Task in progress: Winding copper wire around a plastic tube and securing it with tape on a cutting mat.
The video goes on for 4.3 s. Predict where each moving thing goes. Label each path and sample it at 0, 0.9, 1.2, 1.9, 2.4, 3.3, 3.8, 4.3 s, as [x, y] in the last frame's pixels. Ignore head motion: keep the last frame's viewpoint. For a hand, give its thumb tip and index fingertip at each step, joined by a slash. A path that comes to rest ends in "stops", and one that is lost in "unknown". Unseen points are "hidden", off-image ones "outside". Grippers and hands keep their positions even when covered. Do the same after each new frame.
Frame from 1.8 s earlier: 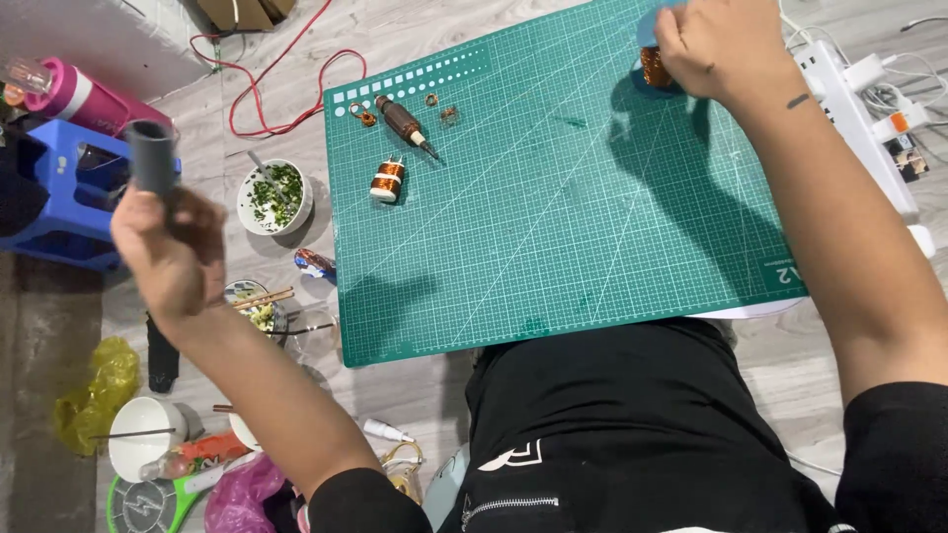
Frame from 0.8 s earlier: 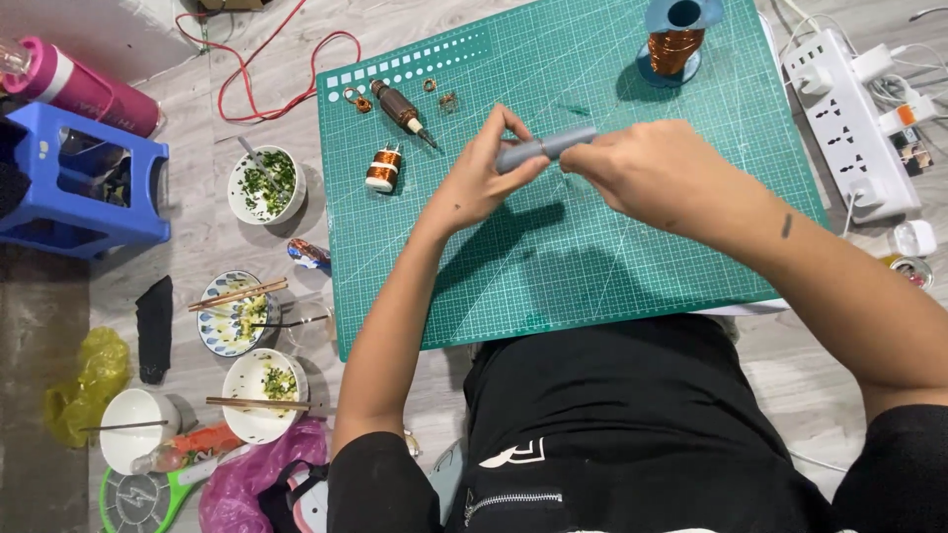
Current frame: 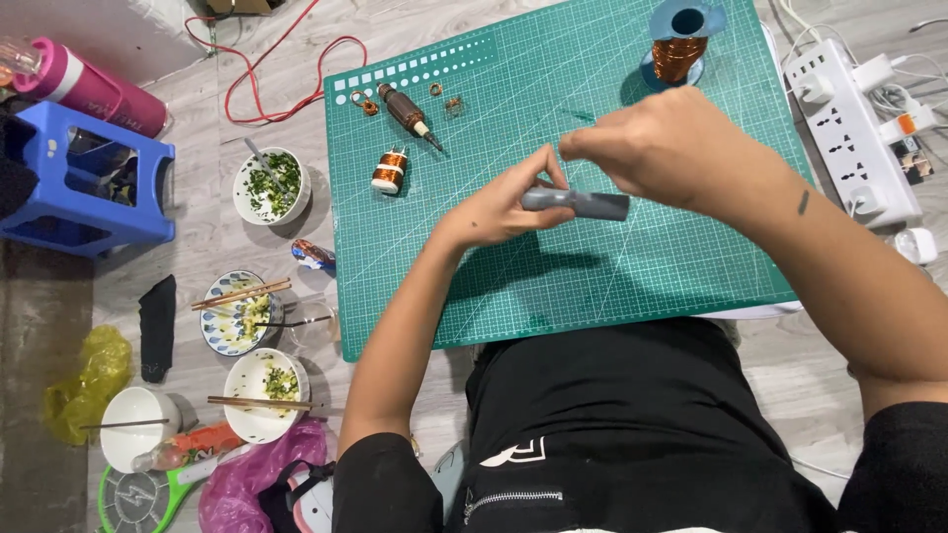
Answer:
gray plastic tube: [575, 203] [553, 191] [566, 206] [546, 173] [593, 234] [494, 120] [448, 86] [440, 83]
left hand: [571, 212]/[559, 193] [545, 206]/[526, 183] [560, 221]/[543, 199] [540, 200]/[514, 180] [575, 256]/[569, 212] [494, 136]/[495, 123] [449, 102]/[453, 109] [442, 96]/[449, 105]
right hand: [607, 145]/[584, 153] [630, 188]/[589, 190] [612, 178]/[578, 189] [613, 218]/[602, 223] [618, 136]/[591, 136] [581, 95]/[580, 110] [589, 111]/[587, 124] [574, 116]/[567, 118]

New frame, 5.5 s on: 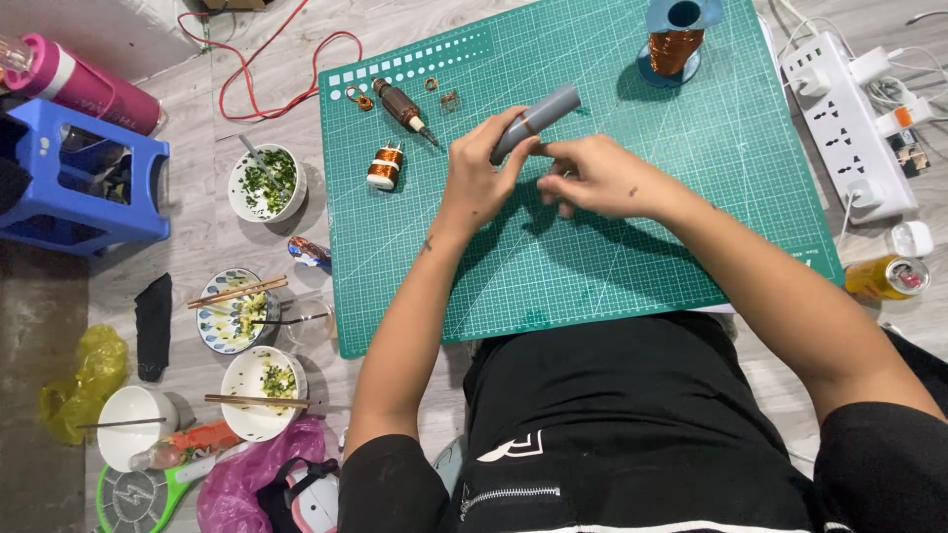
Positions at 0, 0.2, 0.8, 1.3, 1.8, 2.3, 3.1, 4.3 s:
gray plastic tube: [535, 121] [529, 121] [546, 148] [583, 187] [522, 125] [537, 151] [526, 97] [545, 124]
left hand: [539, 140]/[530, 108] [532, 137]/[523, 109] [542, 172]/[530, 148] [563, 207]/[562, 179] [513, 157]/[504, 133] [529, 180]/[517, 146] [527, 123]/[525, 88] [543, 142]/[550, 106]
right hand: [544, 182]/[536, 173] [547, 161]/[537, 167] [573, 159]/[554, 161] [578, 135]/[571, 145] [557, 183]/[544, 185] [571, 173]/[566, 187] [563, 148]/[553, 155] [580, 132]/[581, 139]

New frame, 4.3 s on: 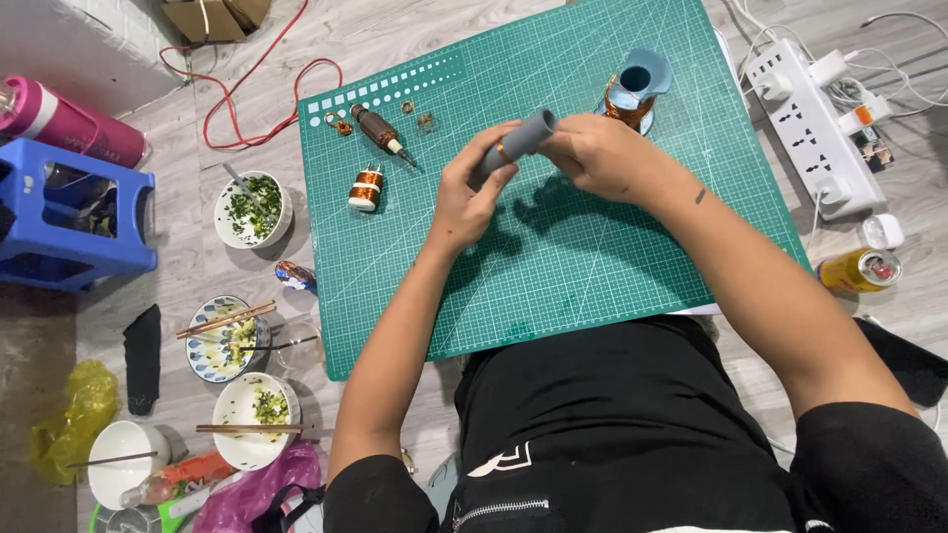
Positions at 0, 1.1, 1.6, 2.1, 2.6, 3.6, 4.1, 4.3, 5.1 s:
gray plastic tube: [512, 145] [269, 141] [191, 175] [465, 107] [491, 122] [558, 172] [560, 180] [561, 176] [511, 148]
blue spool of copper wire: [634, 92] [584, 91] [571, 55] [579, 60] stops
left hand: [512, 162]/[516, 129] [279, 153]/[282, 135] [213, 192]/[212, 180] [468, 132]/[461, 95] [492, 139]/[486, 115] [538, 180]/[544, 163] [543, 193]/[545, 179] [543, 192]/[546, 173] [508, 170]/[499, 148]
right hand: [548, 150]/[551, 157] [575, 60]/[616, 90] [553, 55]/[596, 62] [512, 132]/[470, 101] [520, 159]/[512, 156] [553, 127]/[547, 125] [553, 126]/[550, 120] [554, 113]/[550, 112] [538, 151]/[528, 156]

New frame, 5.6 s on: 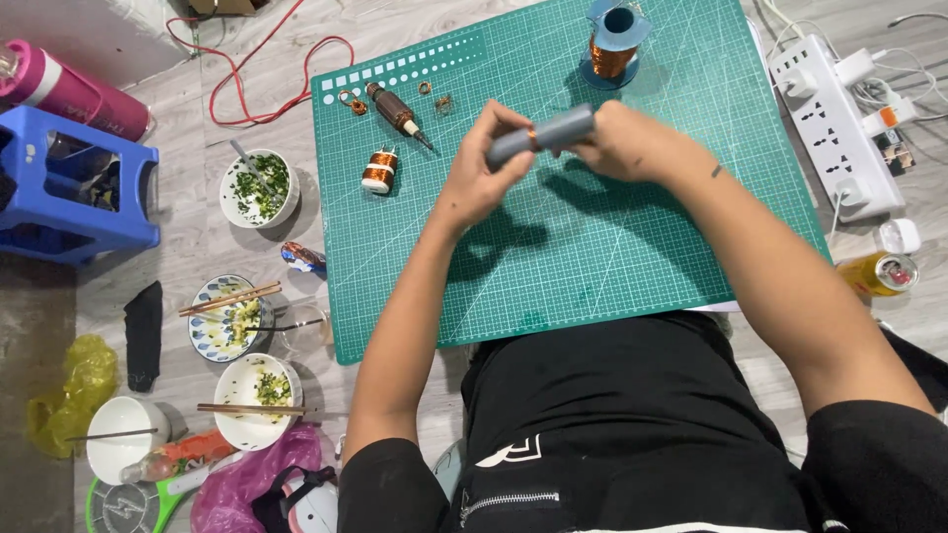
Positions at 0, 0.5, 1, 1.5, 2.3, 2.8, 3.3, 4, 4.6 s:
gray plastic tube: [539, 135] [519, 121] [574, 169] [552, 146] [549, 144] [549, 142] [549, 157] [527, 104] [474, 84]
left hand: [534, 157]/[529, 132] [514, 139]/[500, 124] [562, 191]/[550, 171] [541, 164]/[530, 150] [548, 154]/[544, 139] [536, 148]/[547, 129] [532, 165]/[549, 133] [529, 123]/[533, 100] [484, 104]/[474, 73]
right hand: [582, 152]/[573, 159] [570, 172]/[546, 170] [578, 132]/[567, 143] [583, 154]/[556, 148] [570, 120]/[557, 127] [563, 116]/[567, 111] [570, 132]/[558, 125] [560, 133]/[548, 129] [617, 19]/[626, 48]

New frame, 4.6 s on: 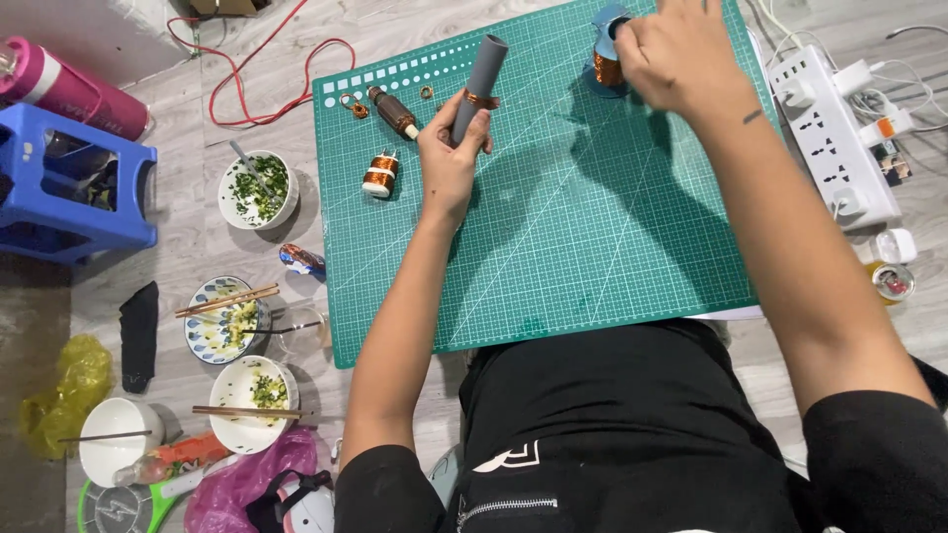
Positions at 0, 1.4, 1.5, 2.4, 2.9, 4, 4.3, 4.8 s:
gray plastic tube: [477, 90] [256, 112] [345, 108] [520, 118] [528, 127] [521, 121] [581, 170] [545, 155]
blue spool of copper wire: [612, 52] [616, 28] [618, 28] [646, 42] stops
left hand: [486, 111]/[477, 80] [283, 149]/[275, 120] [361, 143]/[352, 96] [528, 135]/[521, 111] [527, 133]/[533, 105] [513, 146]/[504, 129] [554, 190]/[557, 168] [533, 169]/[532, 156]
right hand: [619, 28]/[628, 56] outside unknown

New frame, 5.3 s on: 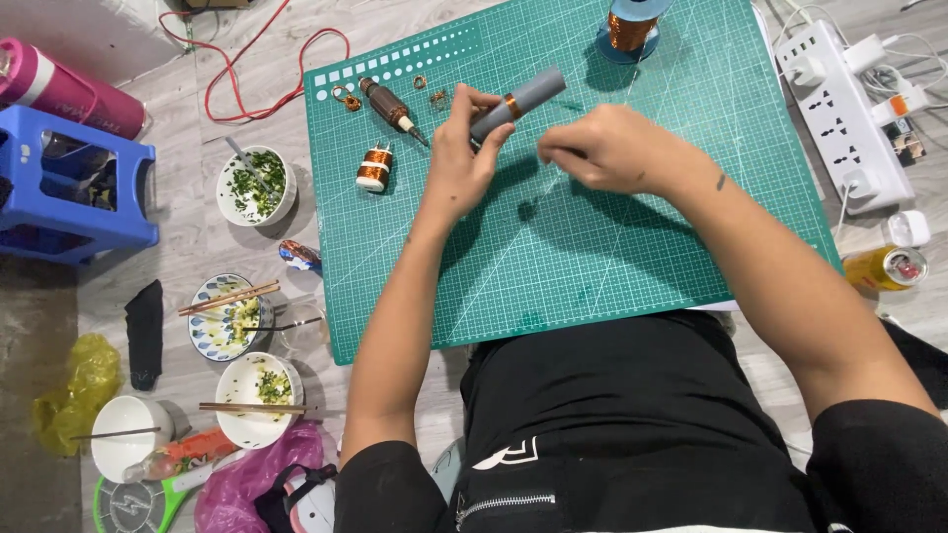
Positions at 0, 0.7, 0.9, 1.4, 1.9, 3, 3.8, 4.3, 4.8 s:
gray plastic tube: [517, 105] [503, 97] [541, 161] [518, 136] [514, 107] [516, 129] [532, 116] [534, 146] [535, 168]
left hand: [510, 130]/[499, 111] [499, 125]/[492, 99] [517, 176]/[529, 149] [510, 154]/[510, 131] [508, 129]/[490, 114] [514, 118]/[526, 74] [536, 143]/[531, 94] [521, 157]/[534, 140] [528, 182]/[530, 169]
right hand: [552, 154]/[548, 160] [545, 148]/[541, 150] [565, 119]/[554, 119] [548, 137]/[546, 137] [549, 148]/[535, 151] [544, 127]/[533, 115] [551, 120]/[543, 115] [559, 133]/[550, 129] [545, 156]/[553, 152]

